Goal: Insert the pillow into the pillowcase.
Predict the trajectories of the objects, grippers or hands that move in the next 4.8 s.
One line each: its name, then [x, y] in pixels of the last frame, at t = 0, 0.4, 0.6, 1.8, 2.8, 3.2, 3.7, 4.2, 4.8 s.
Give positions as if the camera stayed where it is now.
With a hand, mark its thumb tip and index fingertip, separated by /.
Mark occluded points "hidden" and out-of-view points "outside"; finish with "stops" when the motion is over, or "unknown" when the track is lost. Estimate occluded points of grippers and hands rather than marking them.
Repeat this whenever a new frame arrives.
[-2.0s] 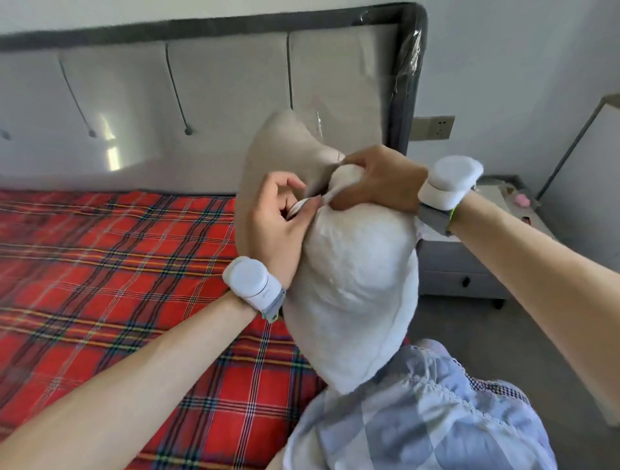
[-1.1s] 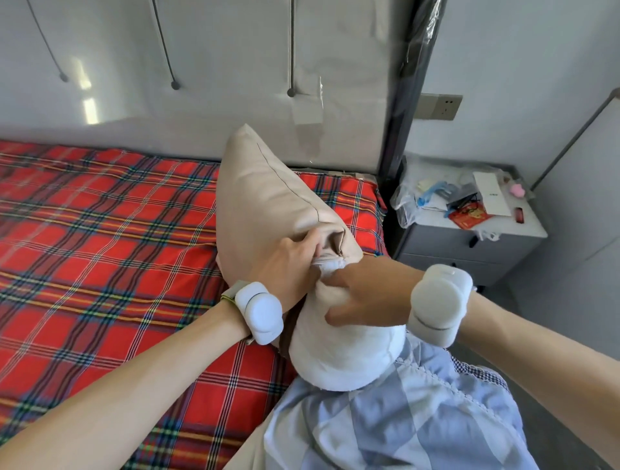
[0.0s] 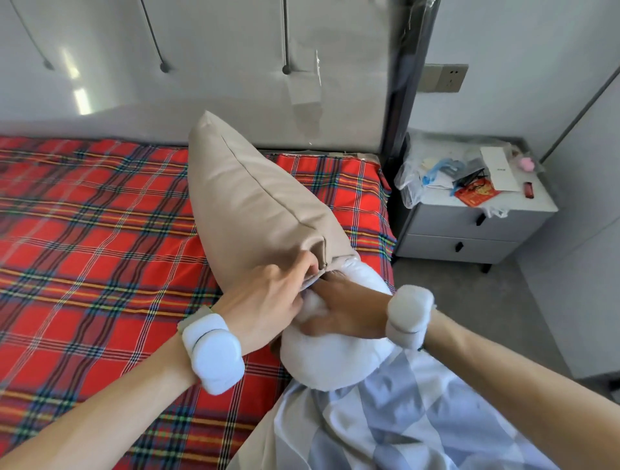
beige pillowcase: [254, 204] [245, 202] [224, 211] [204, 247] [309, 238] [305, 248] [301, 248] [300, 245] [301, 254]
white pillow insert: [334, 339] [329, 335] [308, 353] [275, 375] [342, 346] [347, 355] [347, 357] [351, 362] [342, 363]
left hand: [302, 290]/[314, 269] [304, 276]/[314, 274] [322, 273]/[331, 273] [307, 320]/[283, 324] [312, 293]/[300, 290] [332, 320]/[322, 319] [317, 312]/[318, 304] [371, 269]/[371, 267] [364, 288]/[355, 287]
right hand: [301, 331]/[294, 293] [332, 279]/[345, 263] [326, 296]/[332, 283] [297, 337]/[283, 342] [336, 335]/[333, 290] [362, 286]/[332, 292] [363, 307]/[356, 301] [386, 295]/[386, 282] [358, 337]/[359, 309]

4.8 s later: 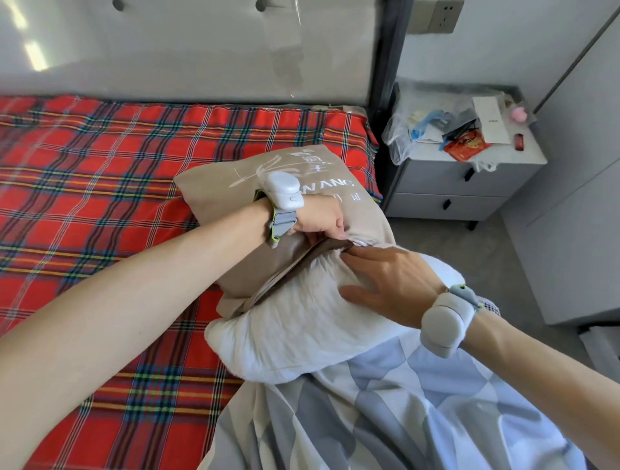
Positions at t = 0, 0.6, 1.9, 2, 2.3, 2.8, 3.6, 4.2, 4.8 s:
beige pillowcase: [281, 208] [281, 203] [250, 93] [248, 112] [252, 136] [266, 134] [275, 143] [270, 149] [268, 149]
white pillow insert: [325, 315] [322, 319] [356, 200] [361, 212] [358, 247] [356, 275] [343, 288] [340, 285] [337, 282]
left hand: [347, 242]/[339, 241] [360, 250]/[354, 256] [304, 136]/[278, 162] [310, 182]/[283, 194] [318, 216]/[319, 198] [329, 210]/[334, 184] [313, 224]/[326, 196] [312, 242]/[317, 235] [312, 232]/[313, 219]
right hand: [340, 289]/[342, 262] [334, 270]/[336, 262] [333, 79]/[352, 82] [324, 123]/[337, 118] [333, 197]/[333, 172] [337, 222]/[341, 200] [323, 276]/[316, 229] unknown

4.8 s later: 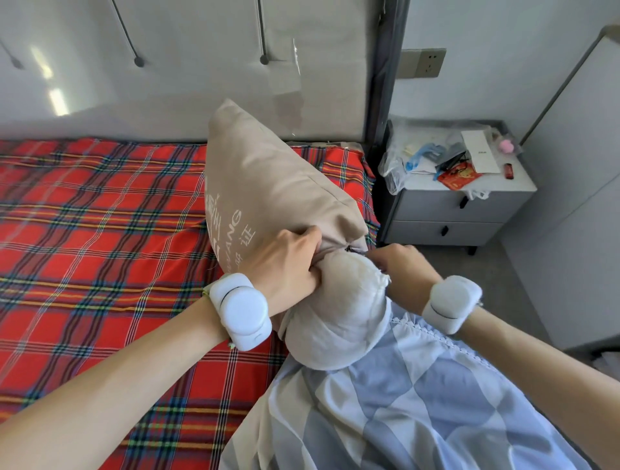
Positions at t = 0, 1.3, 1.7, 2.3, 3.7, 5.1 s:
beige pillowcase: [271, 189] [284, 224] [281, 227] [288, 229] [292, 235] [288, 230]
white pillow insert: [337, 310] [352, 315] [350, 324] [357, 307] [361, 320] [352, 331]
left hand: [313, 262]/[313, 251] [283, 316]/[278, 324] [326, 284]/[316, 281] [309, 294]/[298, 295] [366, 282]/[357, 287] [391, 259]/[381, 265]
right hand: [371, 274]/[353, 273] [308, 282]/[324, 239] [331, 284]/[335, 268] [319, 325]/[318, 299] [336, 294]/[339, 286] [356, 278]/[358, 282]

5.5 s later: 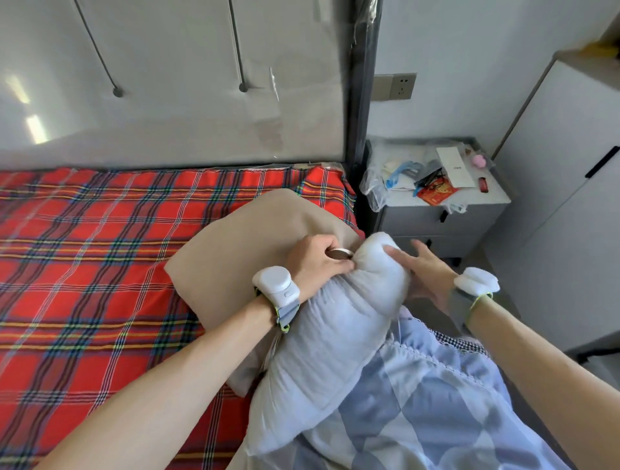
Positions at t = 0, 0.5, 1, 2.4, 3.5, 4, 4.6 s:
beige pillowcase: [252, 247] [206, 173] [258, 214] [253, 207] [279, 243] [283, 258] [279, 275]
white pillow insert: [329, 334] [301, 258] [325, 327] [301, 316] [360, 340] [371, 326] [355, 340]
left hand: [353, 263]/[329, 262] [261, 202]/[235, 214] [310, 268]/[311, 259] [270, 245]/[266, 249] [322, 312]/[313, 292] [305, 315]/[316, 303] [292, 358]/[293, 353]
right hand: [379, 246]/[382, 252] [290, 167]/[308, 141] [333, 294]/[327, 261] [343, 283]/[336, 290] [336, 297]/[336, 299] [314, 330]/[313, 304] [306, 361]/[300, 344]

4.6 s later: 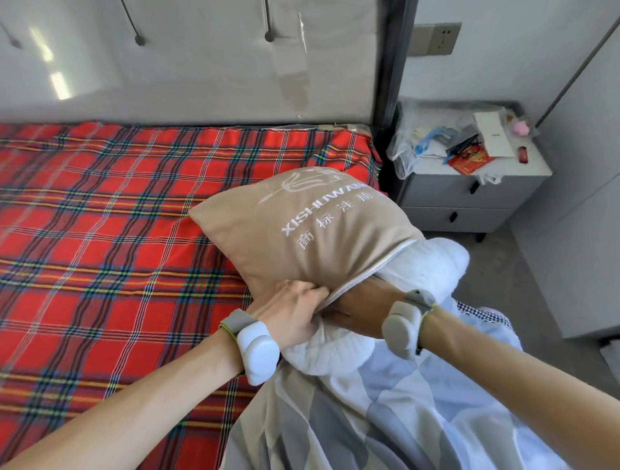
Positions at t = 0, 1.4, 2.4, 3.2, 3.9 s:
beige pillowcase: [305, 233] [300, 236] [297, 230] [269, 196] [258, 224]
white pillow insert: [378, 300] [364, 322] [361, 332] [359, 252] [346, 251]
left hand: [314, 313]/[316, 308] [359, 304]/[346, 304] [394, 248]/[395, 245] [330, 129]/[345, 136] [308, 114]/[308, 102]
right hand: [328, 317]/[322, 302] [354, 281]/[345, 259] [404, 276]/[405, 282] [356, 170]/[390, 131] [328, 117]/[361, 109]

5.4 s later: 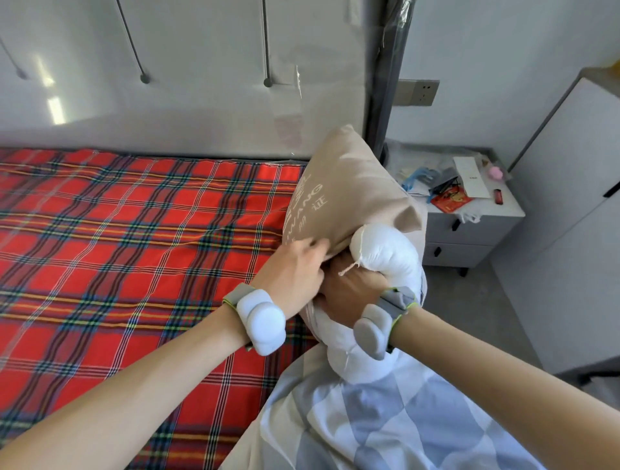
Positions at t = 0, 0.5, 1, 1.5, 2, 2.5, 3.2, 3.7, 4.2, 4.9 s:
beige pillowcase: [349, 199] [369, 185] [344, 157] [333, 177] [332, 204] [336, 197] [330, 195] [344, 193] [316, 200] [316, 202]
white pillow insert: [373, 296] [352, 309] [366, 270] [346, 309] [338, 319] [332, 322] [328, 315] [322, 319] [316, 323] [348, 316]
left hand: [310, 259]/[315, 256] [327, 243]/[351, 221] [339, 161]/[336, 175] [311, 232]/[311, 201] [281, 244]/[301, 214] [293, 239]/[291, 239] [307, 233]/[304, 232] [337, 236]/[325, 244] [287, 245]/[283, 241] [306, 258]/[298, 264]
right hand: [332, 304]/[340, 287] [347, 251]/[368, 241] [371, 149]/[384, 152] [303, 242]/[320, 228] [303, 296]/[301, 271] [297, 268]/[316, 268] [302, 261]/[313, 256] unknown

